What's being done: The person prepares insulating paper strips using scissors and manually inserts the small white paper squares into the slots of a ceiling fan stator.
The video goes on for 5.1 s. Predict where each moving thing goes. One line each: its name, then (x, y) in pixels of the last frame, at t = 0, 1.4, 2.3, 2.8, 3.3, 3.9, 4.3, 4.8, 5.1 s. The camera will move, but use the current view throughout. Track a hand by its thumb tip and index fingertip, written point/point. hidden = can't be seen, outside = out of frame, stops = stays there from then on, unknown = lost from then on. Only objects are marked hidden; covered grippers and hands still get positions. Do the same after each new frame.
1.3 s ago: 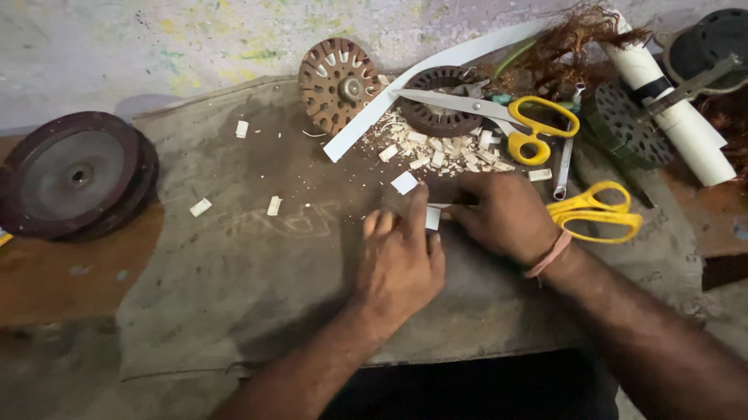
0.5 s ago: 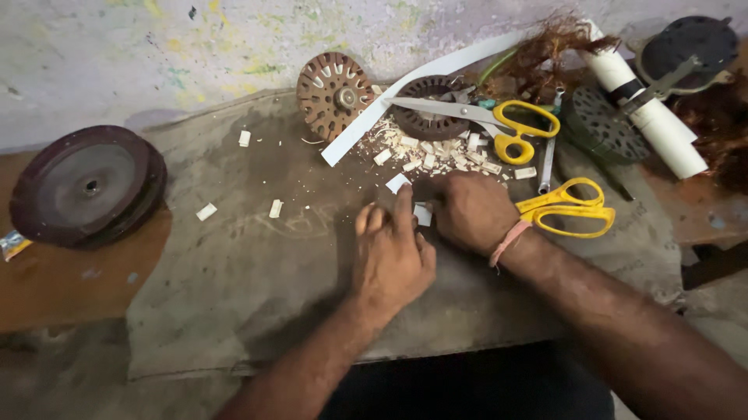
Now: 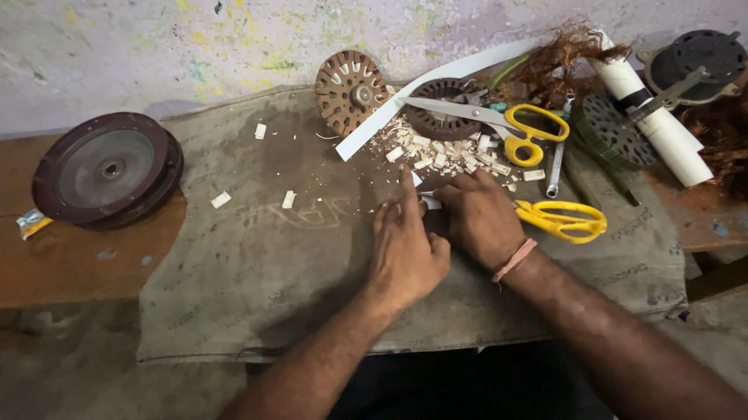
yellow-handled scissors with a round thumb loop: (493, 118) (493, 118) (493, 116) (478, 66) (402, 98) (397, 111) stops
small white paper square: (431, 203) (432, 199) (429, 201) (388, 44) (362, 31) stops
left hand: (438, 237)/(396, 163) (409, 215)/(425, 170) (429, 208)/(419, 192) (386, 43)/(379, 26) (363, 33)/(356, 11) stops
right hand: (443, 217)/(437, 196) (465, 234)/(441, 213) (517, 137)/(519, 127) (474, 124)/(494, 60) (423, 155)/(404, 113) (418, 173)/(403, 130) stops

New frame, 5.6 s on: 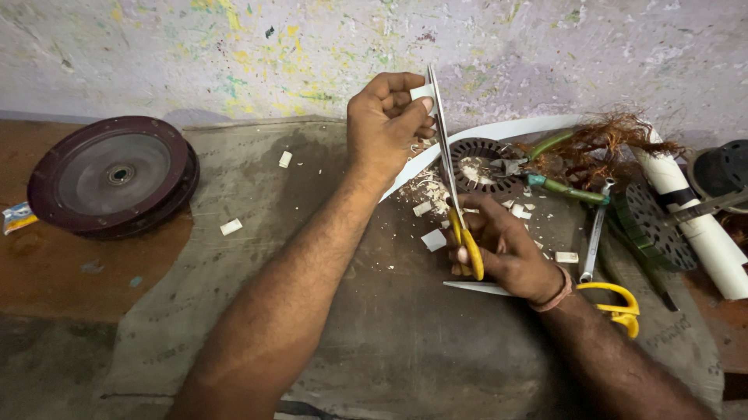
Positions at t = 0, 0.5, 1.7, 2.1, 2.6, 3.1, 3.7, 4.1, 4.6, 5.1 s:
yellow-handled scissors with a round thumb loop: (451, 187) (452, 187) (537, 171) (547, 170) (532, 196) stops
yellow-handled scissors with oval loops: (536, 292) (536, 292) (536, 292) (536, 292) (546, 297) (562, 282) (560, 277) (555, 272) (562, 279) (560, 278)
small white paper square: (423, 99) (423, 99) (464, 146) (481, 200) (487, 200) (471, 290) (470, 287) (468, 286) (472, 292) (471, 293)
left hand: (426, 102)/(422, 84) (426, 102)/(422, 83) (462, 135)/(458, 125) (474, 197)/(483, 187) (477, 196)/(485, 191) (463, 284)/(468, 278) (460, 281)/(474, 241) (456, 278)/(468, 247) (462, 282)/(473, 258) (458, 285)/(469, 253)
right hand: (457, 253)/(451, 204) (458, 254)/(450, 208) (562, 202)/(563, 184) (566, 192)/(570, 184) (536, 293)/(542, 279) (517, 290)/(525, 276) (480, 288)/(469, 266) (482, 288)/(468, 272) (483, 292)/(476, 282) (483, 295)/(470, 285)

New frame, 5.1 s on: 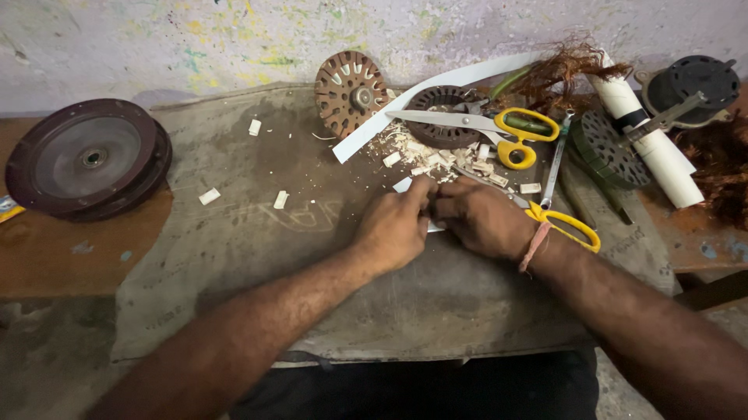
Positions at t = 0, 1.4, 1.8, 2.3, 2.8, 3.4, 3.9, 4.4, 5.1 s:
yellow-handled scissors with oval loops: (522, 204) (517, 195) (533, 225) (530, 232) (524, 231) (527, 232) (532, 221) (516, 231) (510, 236)
small white paper square: (435, 225) (433, 223) (432, 221) (435, 215) (434, 217) (439, 213) (430, 208) stops
left hand: (424, 220)/(430, 188) (419, 223)/(419, 208) (428, 230)/(420, 204) (440, 226)/(425, 183) (439, 229)/(430, 188) (435, 226)/(430, 182) (440, 214)/(425, 180) (410, 220)/(425, 163) (407, 219)/(438, 164)
right hand: (446, 225)/(432, 217) (496, 190)/(492, 165) (487, 214)/(483, 203) (481, 216)/(469, 204) (450, 218)/(443, 201) (453, 211)/(439, 194) (461, 199)/(463, 188) (463, 234)/(444, 203) (453, 233)/(438, 209)

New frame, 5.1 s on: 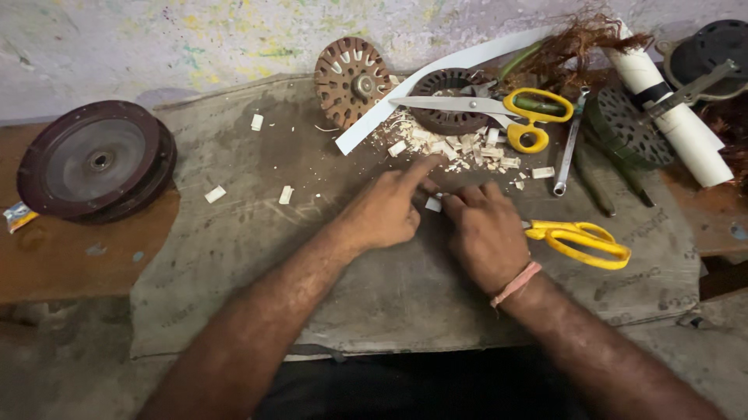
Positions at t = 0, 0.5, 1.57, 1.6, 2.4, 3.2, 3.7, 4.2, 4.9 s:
yellow-handled scissors with oval loops: (521, 226) (517, 240) (545, 191) (543, 192) (534, 177) stops
small white paper square: (434, 204) (432, 204) (432, 195) (432, 195) (423, 18) (396, 79) (398, 84) (388, 74) (384, 72)
left hand: (411, 211)/(442, 152) (411, 213)/(438, 160) (426, 201)/(428, 181) (427, 201)/(428, 183) (384, 44)/(389, 12) (388, 78)/(386, 72) (392, 85)/(391, 76) (381, 74)/(376, 69) (376, 77)/(370, 69)
right hand: (460, 224)/(444, 199) (455, 229)/(440, 202) (491, 188)/(476, 175) (490, 188)/(475, 176) (429, 15)/(432, 16) (402, 76)/(407, 73) (407, 80)/(419, 81) (396, 89)/(390, 55) (383, 88)/(380, 62)

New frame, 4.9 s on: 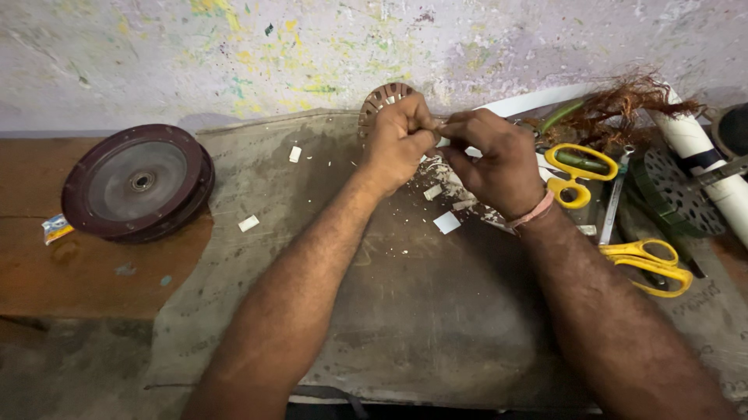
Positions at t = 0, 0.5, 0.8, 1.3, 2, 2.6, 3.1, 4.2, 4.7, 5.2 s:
small white paper square: (442, 135) (445, 134) (438, 141) (438, 139) (440, 140) (430, 139) (428, 143) (426, 149) (430, 148) (424, 145)
rusty slotted fan stator: (390, 119) (390, 119) (396, 122) (420, 131) (420, 140) (413, 143) (414, 144) (414, 147) (416, 149) (410, 145)
left hand: (429, 137)/(426, 130) (349, 82)/(352, 68) (365, 94)/(380, 80) (414, 110)/(419, 74) (432, 125)/(393, 92) (425, 114)/(395, 99) (427, 116)/(398, 97) (428, 122)/(396, 101) (428, 121)/(397, 101) (424, 117)/(395, 99)
right hand: (443, 151)/(444, 130) (445, 143)/(453, 131) (437, 150)/(446, 138) (438, 148)/(443, 131) (441, 149)/(447, 136) (432, 152)/(438, 136) (428, 148)/(434, 145) (425, 156)/(429, 152) (427, 162)/(438, 146) (426, 156)/(431, 150)

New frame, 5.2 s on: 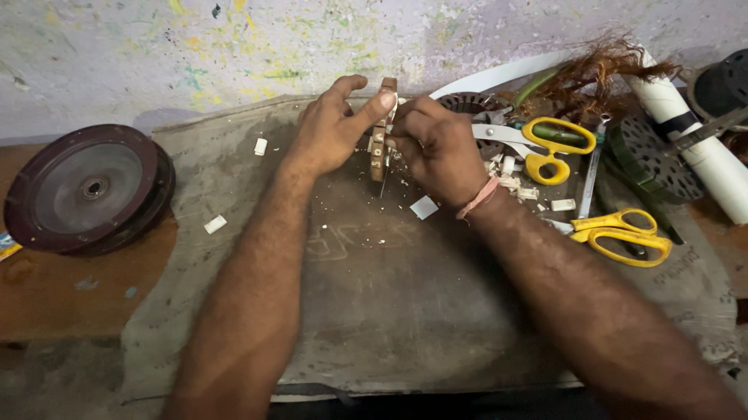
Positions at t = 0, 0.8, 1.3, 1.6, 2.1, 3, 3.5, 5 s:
rusty slotted fan stator: (382, 129) (383, 128) (382, 127) (381, 127) (392, 130) (389, 123) (387, 119) (385, 111)
left hand: (387, 99)/(359, 82) (382, 96)/(359, 78) (385, 96)/(358, 77) (385, 96)/(358, 77) (404, 107)/(366, 73) (389, 127)/(385, 105) (383, 116)/(382, 105) (370, 99)/(373, 87)
right hand: (392, 141)/(397, 134) (396, 137)/(405, 128) (393, 134)/(400, 127) (391, 134)/(401, 127) (397, 155)/(416, 81) (388, 154)/(404, 60) (389, 134)/(398, 53) (392, 126)/(391, 93)

